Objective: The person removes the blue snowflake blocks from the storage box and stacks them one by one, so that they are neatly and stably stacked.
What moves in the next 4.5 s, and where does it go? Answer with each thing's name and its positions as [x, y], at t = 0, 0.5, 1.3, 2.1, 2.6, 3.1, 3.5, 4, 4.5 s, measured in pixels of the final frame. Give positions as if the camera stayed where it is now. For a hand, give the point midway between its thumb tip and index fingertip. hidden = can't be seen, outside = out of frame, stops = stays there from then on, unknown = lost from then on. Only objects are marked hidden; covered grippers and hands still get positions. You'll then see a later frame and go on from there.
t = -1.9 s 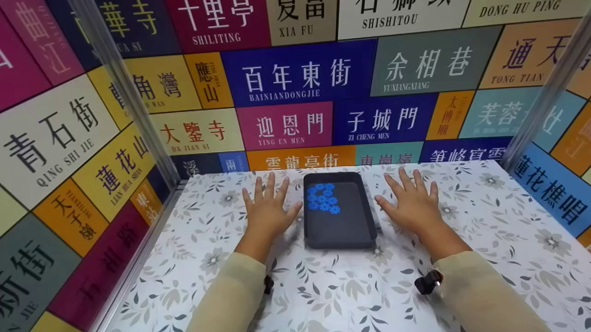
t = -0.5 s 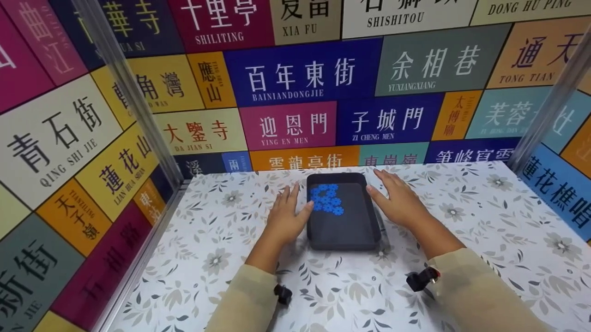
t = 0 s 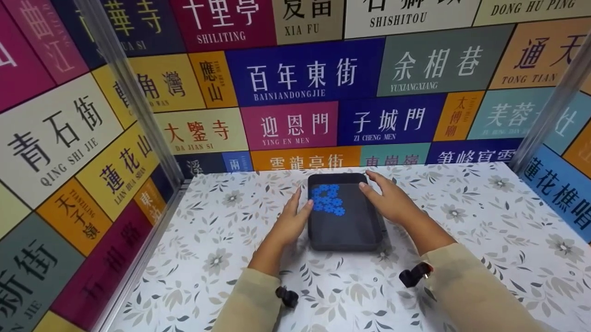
blue snowflake block: [339, 211] [339, 211] [339, 211] [339, 211] [339, 211] [339, 211] [337, 210] [345, 197] [369, 194]
left hand: [311, 190] [316, 200] [316, 213] stops
right hand: [369, 172] [356, 176] [347, 193] [346, 200] [346, 205] [347, 207] [344, 202] [352, 189] [376, 186]

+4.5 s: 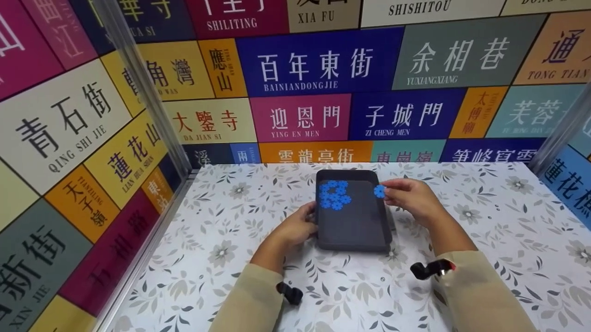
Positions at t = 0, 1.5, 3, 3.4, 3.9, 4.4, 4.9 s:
blue snowflake block: [380, 191] [401, 209] hidden hidden hidden hidden hidden
right hand: [387, 184] [411, 201] [376, 179] [362, 173] [354, 173] [353, 185] [353, 195]

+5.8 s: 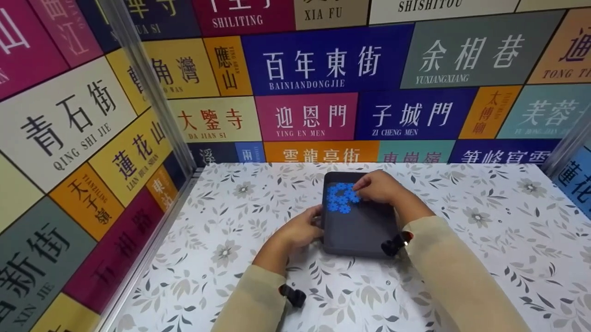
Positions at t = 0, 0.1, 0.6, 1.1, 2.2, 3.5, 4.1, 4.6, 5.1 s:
blue snowflake block: [354, 196] [357, 194] [381, 189] [409, 199] [408, 211] stops
right hand: [361, 188] [365, 185] [390, 181] [415, 191] [418, 202] [391, 178] [369, 172] [362, 170] [358, 180]

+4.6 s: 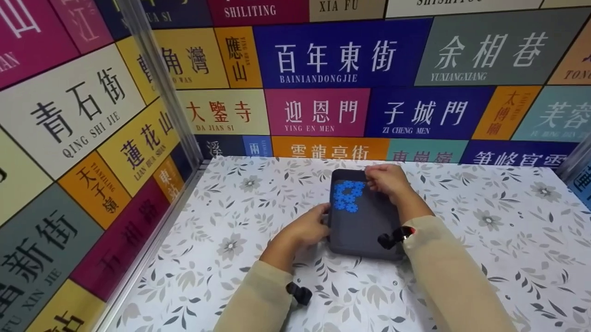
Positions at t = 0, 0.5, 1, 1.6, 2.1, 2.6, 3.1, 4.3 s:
blue snowflake block: [358, 185] [358, 185] [358, 185] [358, 185] [358, 185] [356, 185] [360, 185] [362, 165]
right hand: [371, 168] [367, 177] [367, 179] [366, 180] [366, 183] [365, 183] [366, 179] [372, 159]

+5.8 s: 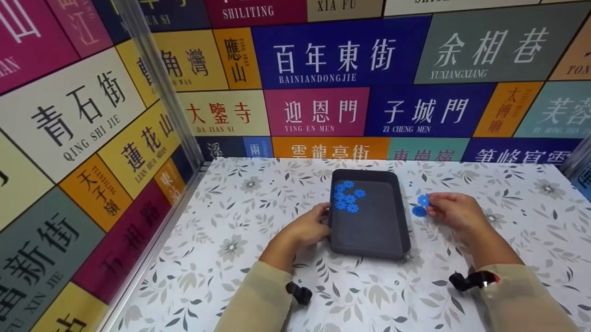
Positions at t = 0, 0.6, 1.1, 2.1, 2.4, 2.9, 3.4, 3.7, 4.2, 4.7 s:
blue snowflake block: [424, 200] [420, 209] stops
right hand: [431, 193] [430, 201] [430, 201] [417, 191] [399, 185] [379, 175] [372, 166] [369, 171] [365, 182] [365, 187]

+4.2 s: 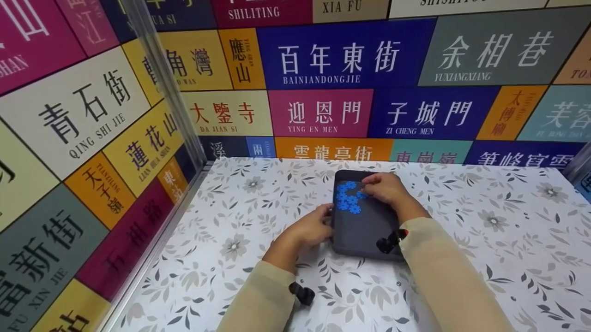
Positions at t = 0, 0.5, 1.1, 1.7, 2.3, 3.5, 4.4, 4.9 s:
blue snowflake block: [362, 195] [362, 195] [364, 191] [361, 187] [376, 176] [424, 210] [422, 212] hidden
right hand: [367, 183] [367, 188] [368, 188] [369, 176] [385, 166] [431, 202] [430, 200] [404, 183]

